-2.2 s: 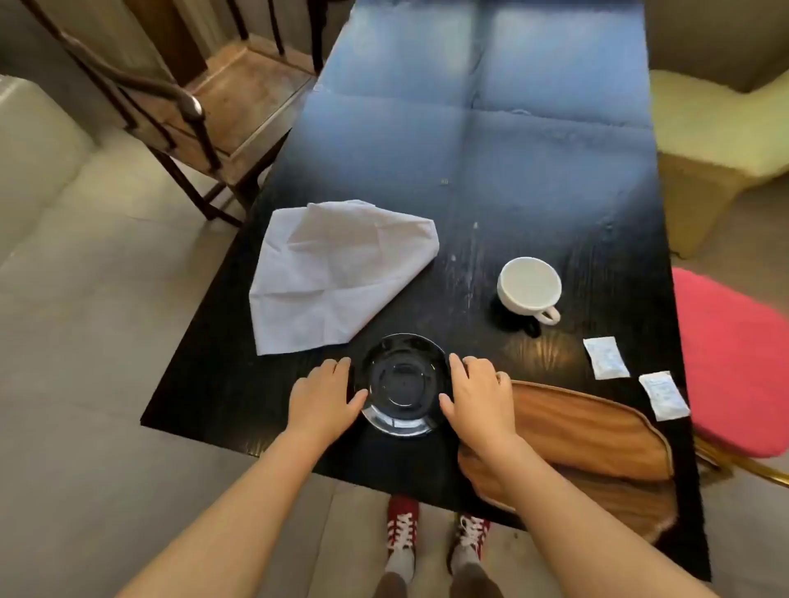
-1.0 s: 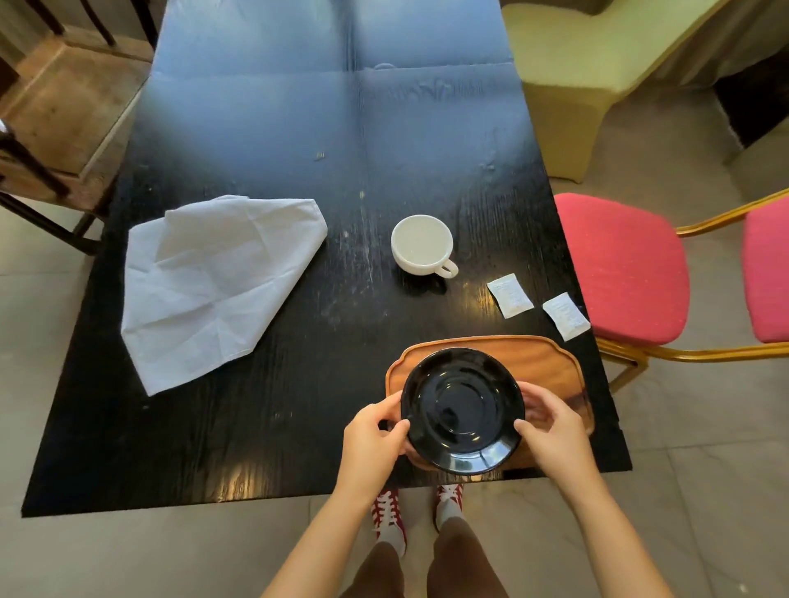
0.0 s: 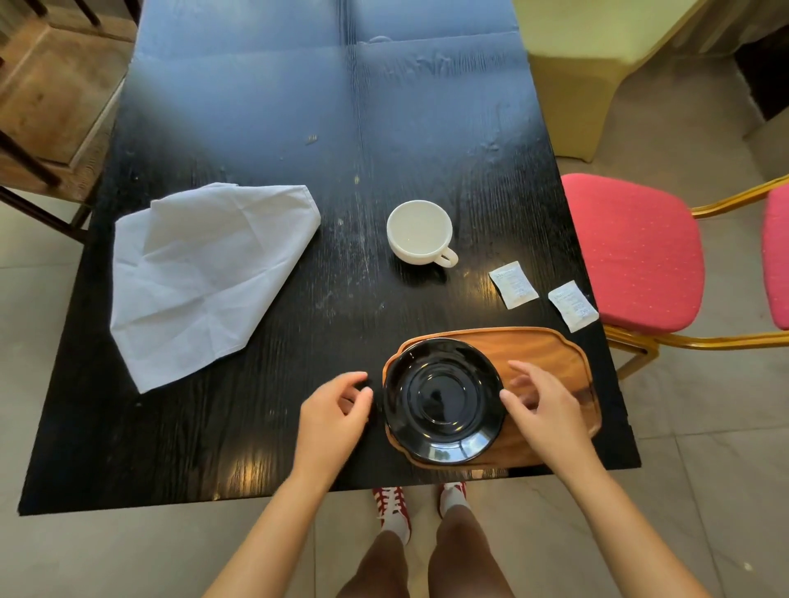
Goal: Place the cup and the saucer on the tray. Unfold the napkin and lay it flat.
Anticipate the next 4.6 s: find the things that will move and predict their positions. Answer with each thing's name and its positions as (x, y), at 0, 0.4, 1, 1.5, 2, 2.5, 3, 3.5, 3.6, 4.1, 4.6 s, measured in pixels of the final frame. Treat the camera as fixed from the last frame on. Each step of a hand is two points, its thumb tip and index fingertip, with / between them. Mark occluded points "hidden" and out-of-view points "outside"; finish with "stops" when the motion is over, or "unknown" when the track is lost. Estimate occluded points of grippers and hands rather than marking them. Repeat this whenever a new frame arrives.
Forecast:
white cup: (419, 233) (419, 233) (421, 273) (427, 273) (441, 378) (444, 393) (443, 395) (442, 396) (441, 386) stops
left hand: (367, 391)/(369, 367) (396, 268)/(418, 216) (409, 316)/(416, 281) (396, 286)/(395, 267) (411, 389)/(405, 367) (416, 408)/(407, 384) (415, 411)/(407, 375) (408, 397)/(395, 366) (406, 386)/(396, 370) (260, 348)/(243, 331) (163, 357)/(154, 337)
right hand: (501, 391)/(504, 361) (465, 282)/(452, 234) (473, 286)/(445, 260) (459, 276)/(451, 259) (475, 373)/(463, 347) (473, 388)/(468, 359) (472, 393)/(467, 357) (472, 382)/(474, 350) (459, 372)/(458, 352) (310, 325)/(302, 289) (248, 331)/(245, 304)

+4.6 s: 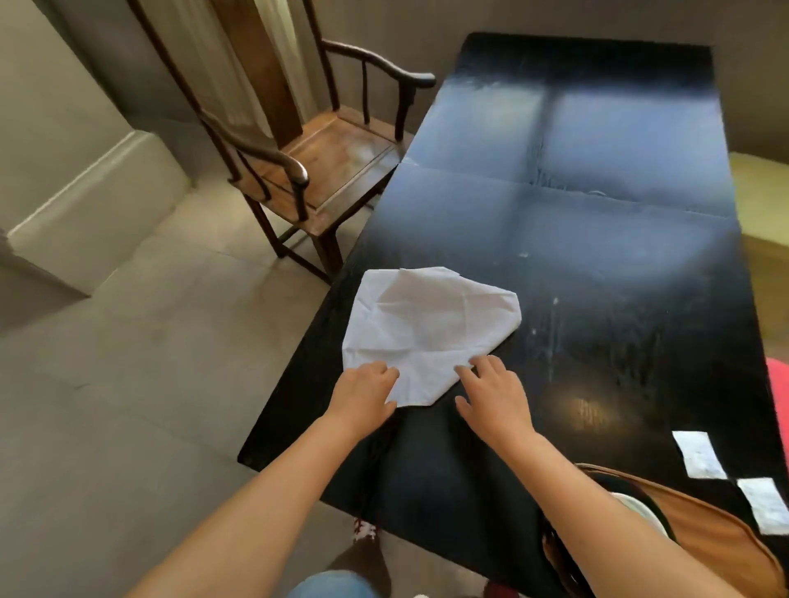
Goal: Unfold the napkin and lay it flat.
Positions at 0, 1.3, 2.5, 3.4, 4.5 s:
white cloth napkin: (422, 330) (421, 309) (460, 146) (432, 331) (427, 351)
left hand: (397, 394)/(392, 375) (383, 277)/(395, 277) (311, 18)/(320, 21) (308, 404)/(317, 398) (353, 386)/(358, 354)
right hand: (463, 401)/(464, 378) (491, 283)/(485, 284) (660, 36)/(651, 58) (490, 478)/(481, 462) (478, 437)/(505, 409)

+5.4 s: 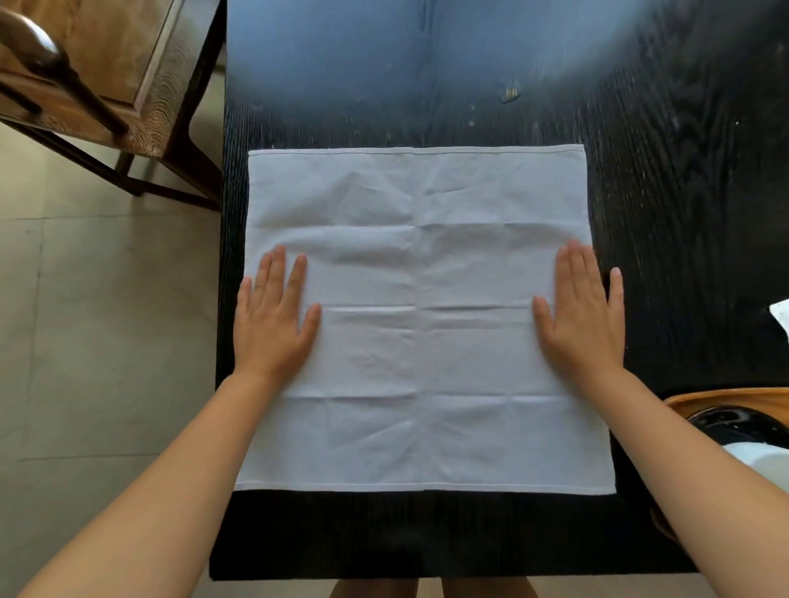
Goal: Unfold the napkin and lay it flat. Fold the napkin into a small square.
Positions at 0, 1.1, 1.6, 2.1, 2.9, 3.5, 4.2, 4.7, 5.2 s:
white cloth napkin: (417, 314) (417, 314) (417, 314) (418, 308) (419, 315) (430, 385) (430, 335) (427, 318) (426, 315)
left hand: (317, 304)/(298, 257) (325, 204)/(305, 156) (345, 399)/(338, 364) (307, 458)/(314, 456) (303, 486)/(314, 468) (289, 553)/(293, 552) (279, 275)/(283, 268) (288, 243)/(292, 239) (287, 236)/(292, 230)
right hand: (540, 295)/(567, 249) (530, 193)/(548, 142) (498, 381)/(500, 333) (511, 471)/(513, 454) (558, 476)/(540, 460) (585, 549)/(565, 537) (566, 278)/(568, 280) (547, 231)/(548, 233) (552, 220)/(548, 226)

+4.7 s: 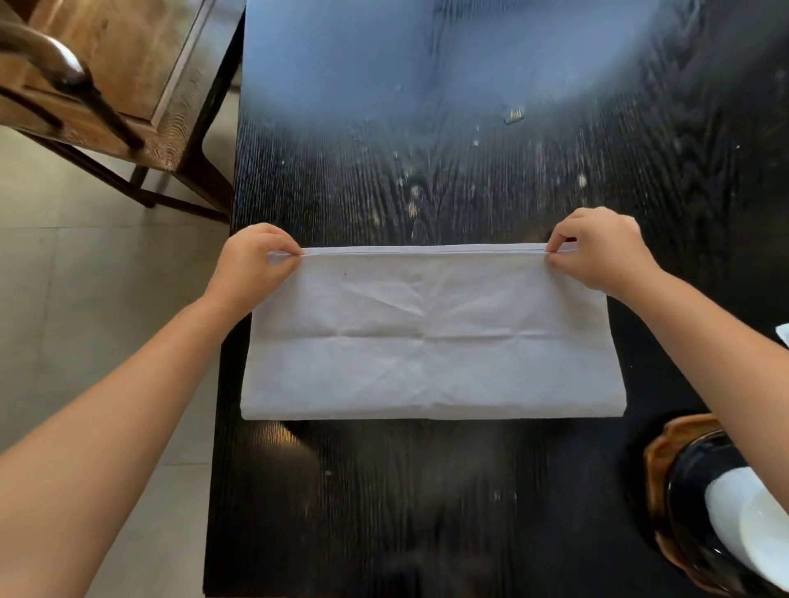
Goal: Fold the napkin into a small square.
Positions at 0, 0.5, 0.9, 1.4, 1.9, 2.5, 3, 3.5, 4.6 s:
white cloth napkin: (429, 333) (428, 330) (430, 384) stops
left hand: (294, 256)/(297, 253) (293, 249)/(298, 243) (311, 293)/(300, 257) (415, 333)/(413, 290) (306, 326)/(291, 281) (405, 419)/(396, 363) (324, 424)/(304, 368) (325, 424)/(304, 369) (497, 512)/(499, 442)
right hand: (550, 249)/(551, 251) (554, 238)/(551, 244) (529, 297)/(527, 273) (439, 330)/(445, 284) (541, 317)/(562, 272) (542, 317)/(561, 271) (471, 353)/(503, 301) (499, 418)/(522, 363) (585, 502)/(623, 457)

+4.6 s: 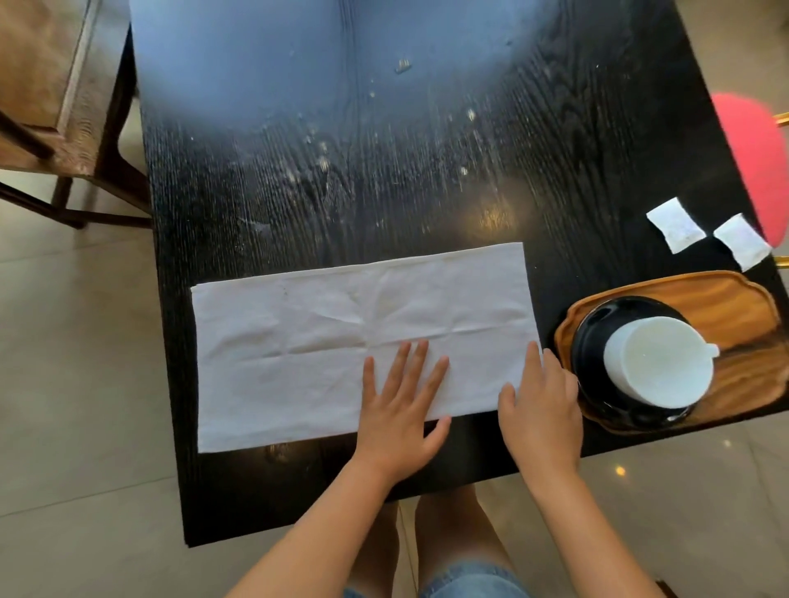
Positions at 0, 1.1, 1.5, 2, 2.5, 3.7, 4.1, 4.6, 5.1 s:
white cloth napkin: (367, 346) (345, 342) (312, 342) (296, 355) (306, 355) (397, 355) stops
left hand: (442, 415)/(435, 355) (414, 276)/(410, 273) (257, 309)/(256, 300) (206, 340)/(207, 336) (212, 340)/(209, 337) (318, 326)/(313, 286) (318, 326)/(312, 284) (318, 326)/(311, 283) (388, 392)/(378, 344)
right hand: (511, 386)/(537, 342) (402, 339)/(406, 343) (248, 385)/(251, 378) (205, 409)/(197, 398) (278, 425)/(266, 371) (421, 290)/(430, 247) (433, 292)/(454, 244) (446, 378)/(458, 327) (452, 376)/(461, 327)

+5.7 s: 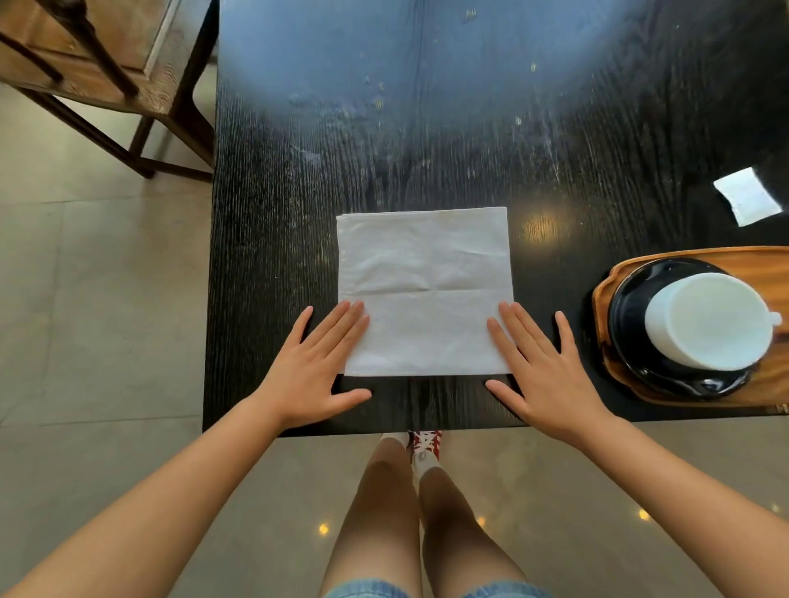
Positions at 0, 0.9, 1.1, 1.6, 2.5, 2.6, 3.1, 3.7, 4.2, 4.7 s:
white cloth napkin: (425, 291) (430, 366) (431, 367) (433, 326) (430, 323) (430, 323) (430, 323) (446, 331) stops
left hand: (368, 384)/(362, 314) (344, 407)/(365, 371) (347, 393)/(364, 369) (348, 341)/(345, 367) (417, 327)/(411, 276) (419, 324)/(416, 276) (374, 335)/(358, 287) (467, 312)/(475, 251) (475, 346)/(512, 288) (433, 347)/(449, 295)
right hand: (486, 372)/(494, 315) (502, 428)/(494, 379) (505, 415)/(497, 381) (515, 339)/(513, 346) (454, 326)/(455, 278) (438, 328)/(442, 283) (467, 334)/(476, 281) (438, 456)/(461, 405) (490, 419)/(463, 406) (481, 416)/(469, 406)

